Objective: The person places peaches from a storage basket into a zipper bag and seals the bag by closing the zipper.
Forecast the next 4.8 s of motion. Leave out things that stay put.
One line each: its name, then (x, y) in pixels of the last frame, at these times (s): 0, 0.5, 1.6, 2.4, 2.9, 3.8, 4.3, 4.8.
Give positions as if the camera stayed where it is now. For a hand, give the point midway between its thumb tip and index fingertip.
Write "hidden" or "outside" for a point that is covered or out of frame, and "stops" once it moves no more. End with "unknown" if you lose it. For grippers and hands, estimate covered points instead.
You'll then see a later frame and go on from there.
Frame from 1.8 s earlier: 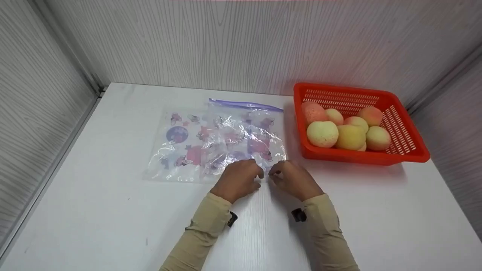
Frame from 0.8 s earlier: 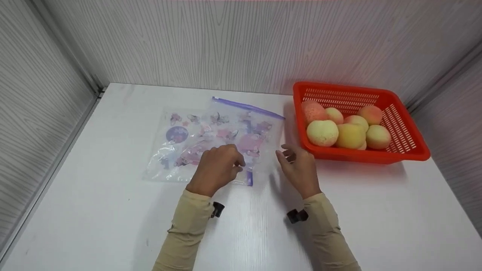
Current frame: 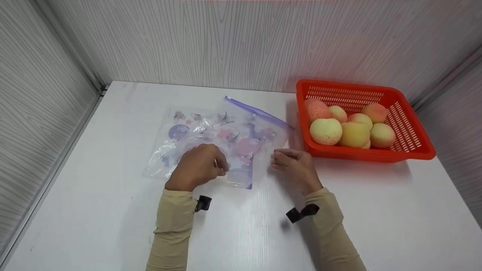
clear printed zipper bag with purple seal: (238, 137) (234, 139) (229, 140) (224, 144) (216, 148) (208, 154) stops
left hand: (222, 169) (201, 158) (235, 163) (224, 173) (237, 168) (259, 154) (258, 148) (258, 144)
right hand: (271, 150) (258, 157) (256, 156) (280, 149) (268, 157) (258, 161) (262, 150) (260, 150)

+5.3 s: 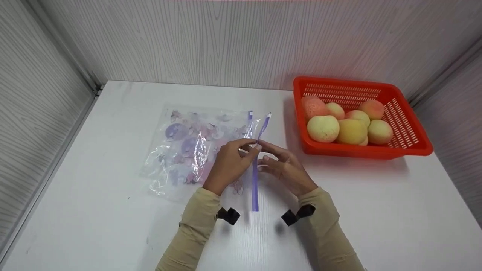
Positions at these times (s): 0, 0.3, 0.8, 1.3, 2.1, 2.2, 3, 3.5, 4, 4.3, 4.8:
clear printed zipper bag with purple seal: (203, 157) (203, 157) (203, 158) (207, 158) (224, 166) (224, 167) (224, 166) (226, 165) (223, 162) (218, 163) (217, 163)
left hand: (257, 140) (257, 141) (256, 142) (252, 144) (222, 140) (217, 139) (207, 138) (223, 140) (233, 141) (235, 139) (238, 139)
right hand: (257, 147) (256, 146) (257, 144) (258, 148) (270, 146) (271, 146) (273, 146) (270, 147) (267, 146) (282, 138) (319, 112)

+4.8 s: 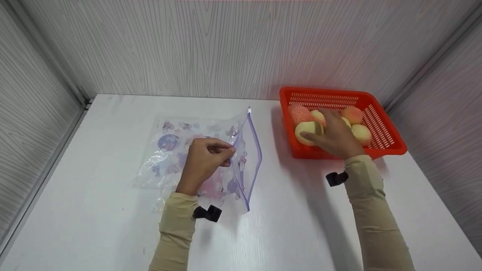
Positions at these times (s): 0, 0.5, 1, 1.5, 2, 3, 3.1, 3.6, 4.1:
clear printed zipper bag with purple seal: (213, 169) (211, 169) (212, 169) (212, 168) (213, 168) (221, 168) (221, 169) (230, 171) (228, 171)
pale peach with red blush: (308, 133) (307, 133) (310, 127) (292, 129) (264, 139) (259, 152) (258, 153) (224, 173) (222, 173)
right hand: (306, 118) (304, 134) (306, 123) (294, 126) (267, 137) (259, 147) (258, 148) (266, 140) (299, 125)

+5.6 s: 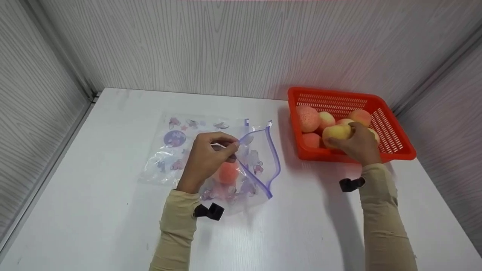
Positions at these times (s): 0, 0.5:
yellow peach: (337, 136) (337, 126)

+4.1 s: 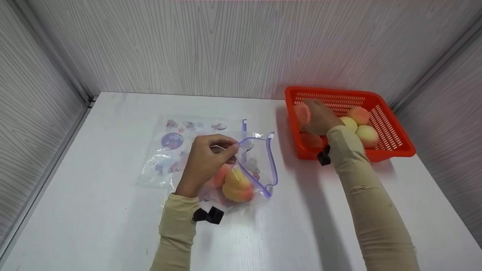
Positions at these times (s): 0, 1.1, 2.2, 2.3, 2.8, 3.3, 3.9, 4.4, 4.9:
speckled pink and cream peach: (305, 115) (316, 110) (293, 129) (291, 133) (282, 145) (275, 153) (263, 171) (264, 175) (261, 175)
right hand: (299, 111) (313, 104) (295, 127) (292, 130) (283, 142) (276, 150) (275, 146) (279, 144) (264, 157)

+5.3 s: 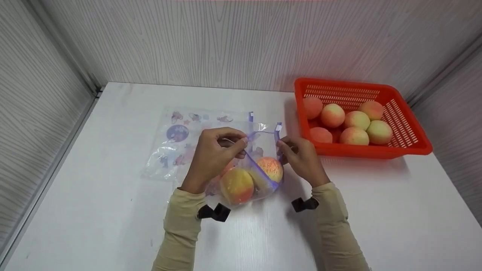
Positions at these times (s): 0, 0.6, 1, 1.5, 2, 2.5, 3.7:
clear printed zipper bag with purple seal: (241, 169) (241, 164) (241, 160) (244, 157) (245, 157) (245, 154) (252, 157)
pale peach with red blush: (224, 170) (221, 167) (217, 162) (219, 160) (221, 168) (217, 161) (229, 164)
yellow peach: (236, 185) (230, 185) (229, 180) (233, 177) (236, 180) (236, 174) (243, 180)
speckled pink and cream peach: (268, 171) (259, 171) (250, 166) (255, 160) (254, 162) (255, 153) (262, 155)
left hand: (245, 137) (238, 133) (227, 129) (221, 126) (230, 139) (219, 126) (235, 132)
right hand: (273, 144) (273, 146) (275, 135) (283, 129) (283, 129) (289, 124) (340, 114)

